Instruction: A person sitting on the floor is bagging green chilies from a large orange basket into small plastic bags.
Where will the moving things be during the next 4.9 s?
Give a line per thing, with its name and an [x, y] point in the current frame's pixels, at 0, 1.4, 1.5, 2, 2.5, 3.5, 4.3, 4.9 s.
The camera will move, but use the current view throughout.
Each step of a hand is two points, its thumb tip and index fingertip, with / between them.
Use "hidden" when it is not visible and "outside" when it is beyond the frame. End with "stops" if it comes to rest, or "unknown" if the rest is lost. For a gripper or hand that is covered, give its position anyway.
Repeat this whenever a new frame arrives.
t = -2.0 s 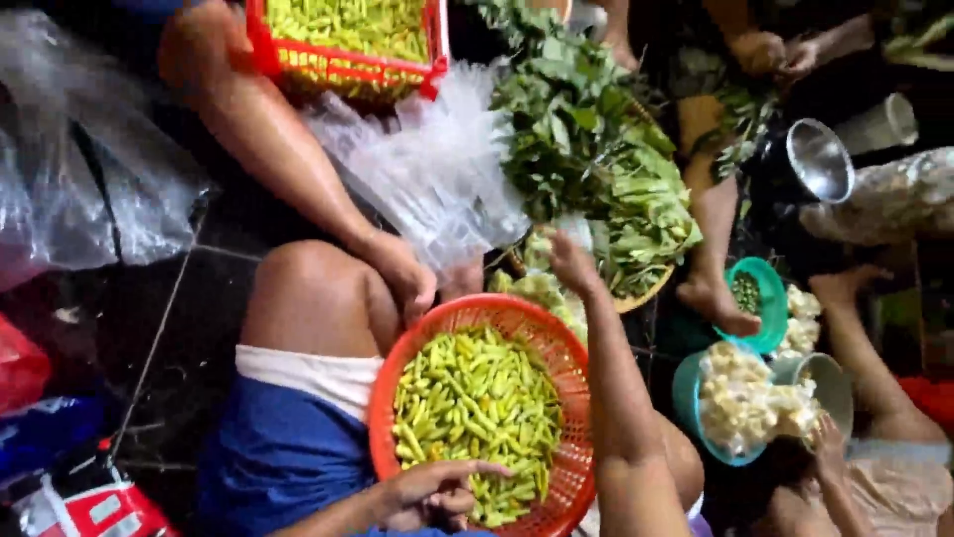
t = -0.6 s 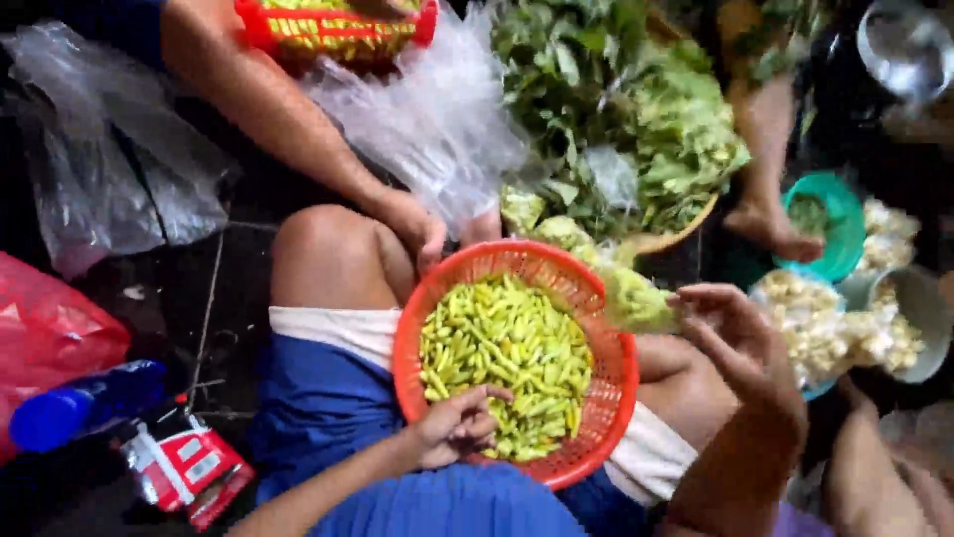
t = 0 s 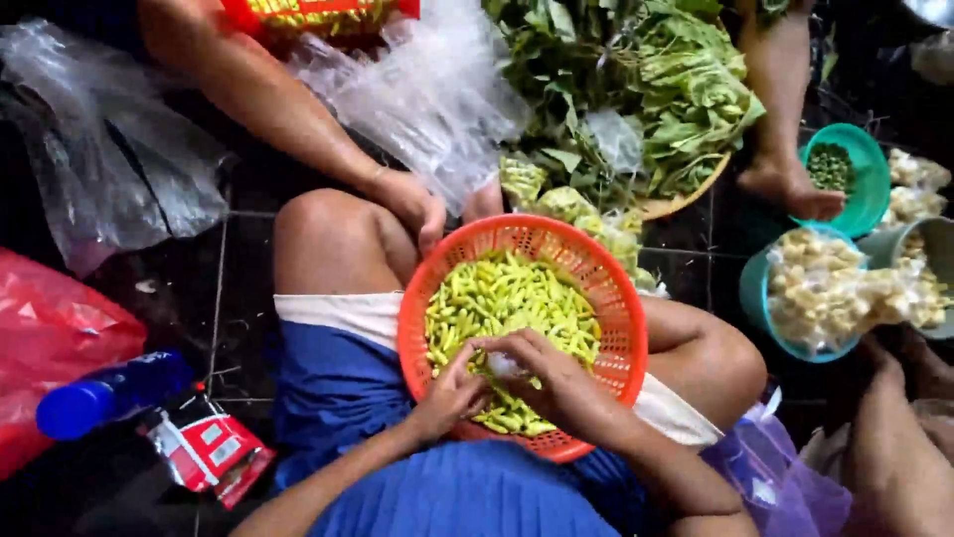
small plastic bag of green chilies: [504, 362] [514, 356] [513, 361] [531, 359] [592, 349] [710, 360] [526, 69] [406, 118]
left hand: [483, 383]/[494, 344] [488, 386]/[497, 392] [486, 390]/[491, 408] [475, 373]/[471, 371] [494, 382]/[510, 360] [516, 404]/[556, 379] [517, 387]/[553, 372] [512, 375]/[543, 363]
right hand: [509, 385]/[481, 346] [531, 357]/[509, 331] [526, 410]/[490, 346] [577, 385]/[575, 332] [685, 354]/[680, 336] outside [617, 117]/[640, 91] [519, 197]/[535, 199]

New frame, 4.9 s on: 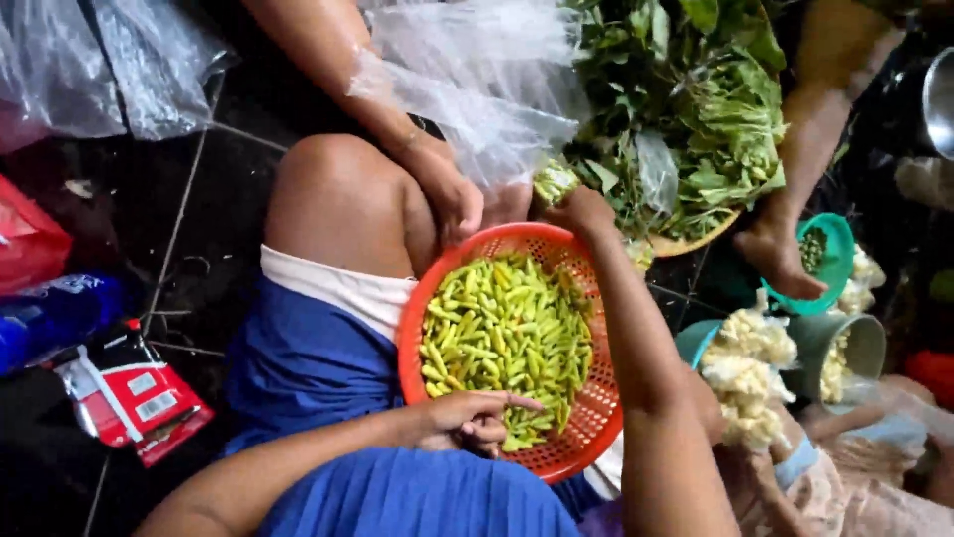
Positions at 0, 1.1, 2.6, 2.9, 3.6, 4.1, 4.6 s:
small plastic bag of green chilies: [555, 182] [516, 445] [506, 446] [526, 445] [596, 473] outside [711, 487]
left hand: [506, 414]/[541, 409] [505, 447]/[525, 399] [481, 483]/[501, 474] [482, 482]/[490, 480] [480, 442]/[476, 458] [477, 474]/[530, 438] [488, 482]/[529, 458]
right hand: [545, 214]/[559, 220] [524, 458]/[526, 455] [492, 493]/[504, 422] [574, 433]/[567, 417] [682, 503]/[676, 480] outside outside/[951, 536]

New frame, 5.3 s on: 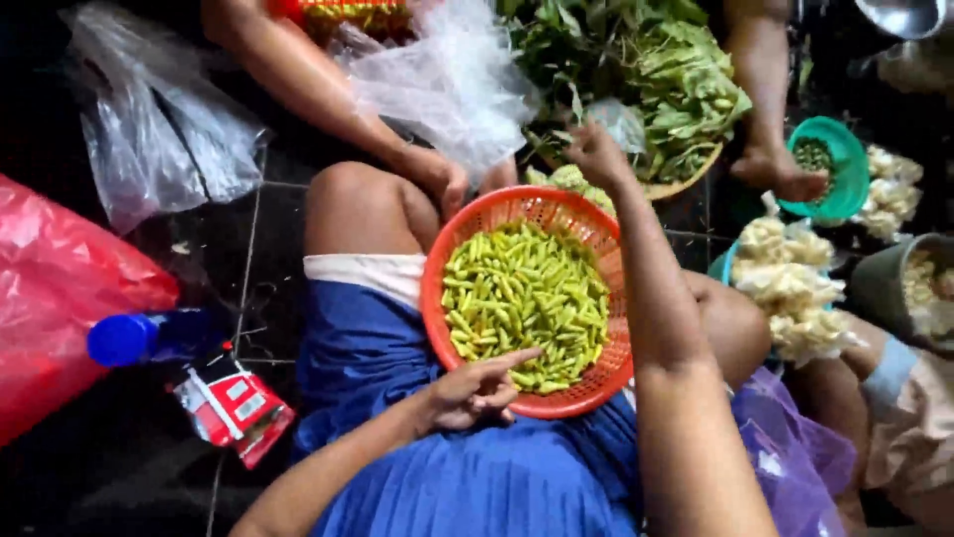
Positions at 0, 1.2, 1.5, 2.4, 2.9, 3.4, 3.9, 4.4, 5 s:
small plastic bag of green chilies: [569, 179] [548, 357] [531, 361] [513, 364] [533, 370] [522, 355] [574, 328] [649, 305] [634, 304]
left hand: [512, 368]/[540, 348] [517, 361]/[532, 324] [516, 370]/[532, 335] [510, 373]/[522, 357] [523, 379]/[521, 394] [515, 391]/[522, 378] [516, 340]/[487, 371] [500, 343]/[517, 312] [483, 339]/[506, 291]
right hand: [568, 147]/[570, 129] [572, 351]/[552, 332] [541, 355]/[535, 325] [517, 370]/[507, 366] [653, 303]/[639, 306] [528, 399]/[529, 346] [652, 334]/[627, 326] [763, 323]/[763, 317] [721, 301]/[730, 290]

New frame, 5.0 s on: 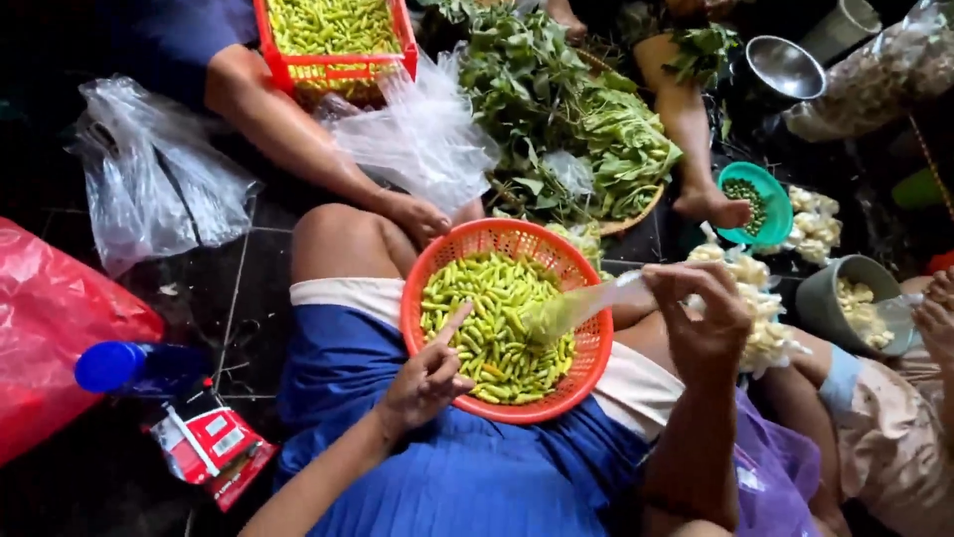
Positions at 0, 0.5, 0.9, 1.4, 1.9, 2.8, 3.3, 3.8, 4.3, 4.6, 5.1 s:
small plastic bag of green chilies: [584, 306] [581, 288] [532, 179] [474, 110] [423, 129] hidden hidden hidden hidden hidden hidden
small plastic bag of green chilies: hidden hidden hidden hidden hidden [531, 192] [549, 181] [500, 322] [491, 323] [485, 332] [514, 363]
left hand: [453, 350]/[472, 307] [450, 355]/[466, 319] [453, 357]/[465, 320] [447, 343]/[470, 322] [447, 341]/[476, 331] [457, 359]/[481, 356] unknown
right hand: [648, 284]/[652, 272] [712, 262]/[718, 243] [622, 180]/[625, 178] [541, 145]/[543, 137] [524, 231]/[523, 228] [535, 189]/[529, 170] [550, 178]/[552, 169] [527, 317]/[523, 317] [508, 323]/[511, 326] [489, 329]/[501, 331] [536, 319]/[540, 325]

